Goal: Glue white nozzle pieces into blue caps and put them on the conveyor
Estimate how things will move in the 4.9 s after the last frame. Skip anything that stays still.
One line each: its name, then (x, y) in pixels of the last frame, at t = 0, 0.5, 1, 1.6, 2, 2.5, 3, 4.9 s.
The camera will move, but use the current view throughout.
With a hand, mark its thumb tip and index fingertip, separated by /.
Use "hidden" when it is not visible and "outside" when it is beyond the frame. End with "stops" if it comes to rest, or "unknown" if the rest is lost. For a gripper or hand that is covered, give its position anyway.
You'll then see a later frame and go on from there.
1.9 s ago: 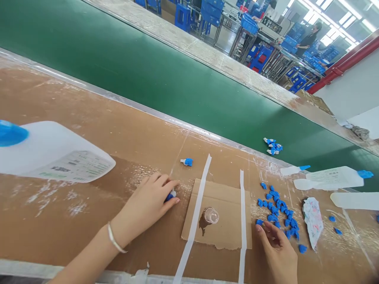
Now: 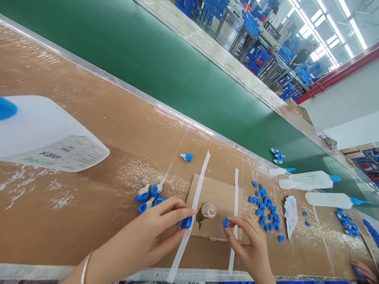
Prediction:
blue piece with white nozzle: (187, 222) (183, 228) (193, 228) (205, 231) (208, 228) (187, 168) (186, 161) (186, 161)
blue piece with white nozzle: (158, 202) (158, 202) (158, 202) (158, 202) (158, 202) (161, 201) (164, 199) (206, 226)
small blue cap: (226, 222) (218, 214) (214, 212) (219, 232) hidden hidden hidden hidden
left hand: (181, 223)/(198, 214) (183, 230)/(196, 223) (198, 235)/(203, 225) (211, 230)/(220, 221) (216, 233)/(217, 228) (191, 169)/(191, 161) (162, 199)/(167, 193) (213, 230)/(214, 223)
right hand: (228, 226)/(226, 222) (218, 217)/(216, 215) (214, 216)/(213, 215) (217, 242)/(216, 231) (216, 248)/(214, 232) (251, 204)/(246, 201) (249, 207)/(249, 207) (216, 253)/(217, 230)

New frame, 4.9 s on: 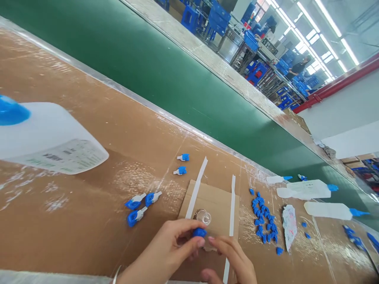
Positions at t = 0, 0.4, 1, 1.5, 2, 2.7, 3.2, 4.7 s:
blue piece with white nozzle: (200, 233) (183, 181) (183, 174) stops
blue piece with white nozzle: (152, 198) (152, 198) (152, 198) (158, 196) (161, 217) (203, 236) (198, 228) (185, 173)
small blue cap: hidden hidden (251, 222) (246, 222) (210, 221) hidden hidden hidden
left hand: (206, 237)/(208, 230) (186, 182)/(189, 180) (140, 212)/(148, 198) (153, 198)/(158, 195) (161, 225)/(171, 212) (205, 232)/(210, 230) (204, 234)/(205, 235) (114, 208)/(142, 205)
right hand: (208, 263)/(211, 238) (259, 224)/(258, 226) (250, 227)/(249, 222) (244, 227)/(244, 222) (210, 224)/(211, 223) unknown

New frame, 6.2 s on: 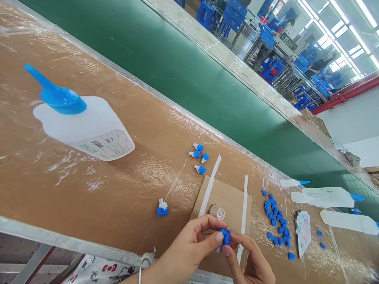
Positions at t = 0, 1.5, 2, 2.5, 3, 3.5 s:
blue piece with white nozzle: (224, 237) (205, 168) stops
blue piece with white nozzle: (162, 208) (167, 213) (172, 215) (173, 221) (194, 250) (208, 224)
small blue cap: hidden (261, 230) (263, 230) (245, 225) (222, 215) (235, 234)
left hand: (228, 236)/(226, 231) (159, 212)/(169, 208) (168, 216)/(171, 214) (171, 224)/(177, 221) (184, 265)/(196, 256) (214, 221)/(226, 219)
right hand: (225, 245)/(228, 239) (259, 230)/(259, 228) (262, 233)/(260, 229) (245, 228)/(244, 225) (223, 217)/(224, 221) (231, 243)/(230, 231)

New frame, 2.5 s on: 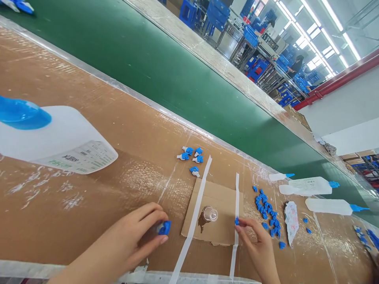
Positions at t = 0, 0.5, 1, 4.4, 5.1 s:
blue piece with white nozzle: (164, 229) (186, 256) (196, 228) hidden hidden
small blue cap: (237, 222) (214, 216) (226, 233) hidden hidden
pile of blue caps: (268, 211) (268, 211) (268, 211) (274, 233) (259, 230)
left hand: (163, 232)/(168, 228) (178, 272)/(190, 261) (204, 225)/(217, 220) (274, 216)/(274, 209) (263, 234)/(269, 225)
right hand: (237, 225)/(236, 222) (214, 218)/(216, 221) (223, 242)/(222, 230) outside/(303, 281) (258, 237)/(257, 222)

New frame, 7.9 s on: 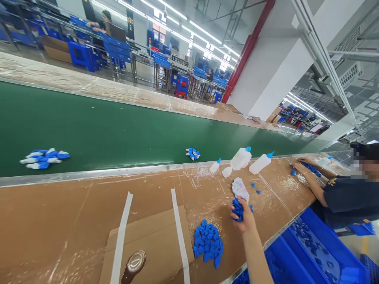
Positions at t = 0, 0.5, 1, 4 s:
handful of blue caps: (237, 210) (220, 199) stops
bunch of blue and white nozzle pieces: (44, 158) (44, 158) (44, 158) (85, 242)
right hand: (237, 196)/(235, 194) (224, 187)/(225, 183) (244, 197)/(240, 194) unknown

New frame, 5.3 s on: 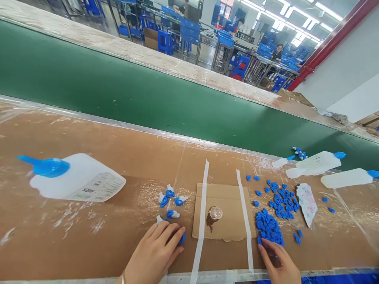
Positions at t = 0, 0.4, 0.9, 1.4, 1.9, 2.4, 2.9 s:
small blue cap: (259, 240) (258, 241) (257, 239) (257, 244) (238, 233) (217, 211) (225, 216)
blue piece with white nozzle: (182, 237) (184, 240) (182, 242) (182, 242) (185, 243) (187, 238) (198, 225)
left hand: (181, 241)/(184, 231) (182, 239)/(187, 233) (180, 240)/(187, 236) (180, 240)/(187, 236) (182, 243)/(191, 235) (183, 241)/(194, 232) (198, 229)/(208, 218)
right hand: (259, 248)/(259, 242) (260, 246)/(257, 241) (258, 244)/(255, 240) (257, 248)/(255, 244) (240, 237)/(238, 233) (216, 215)/(218, 214) (223, 221)/(224, 218)

